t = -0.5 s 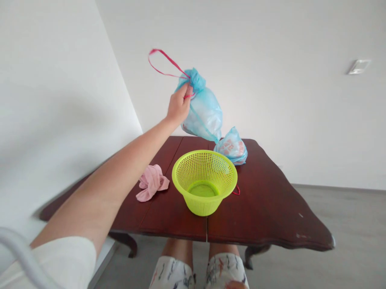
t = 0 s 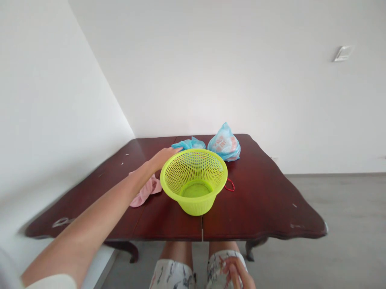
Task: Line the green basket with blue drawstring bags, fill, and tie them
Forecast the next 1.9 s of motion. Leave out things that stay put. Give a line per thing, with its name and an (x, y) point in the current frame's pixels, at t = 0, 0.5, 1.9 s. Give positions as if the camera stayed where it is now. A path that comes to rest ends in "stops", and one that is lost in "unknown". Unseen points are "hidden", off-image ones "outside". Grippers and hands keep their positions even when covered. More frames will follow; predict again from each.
blue drawstring bag: (189, 131) (189, 147) (189, 147)

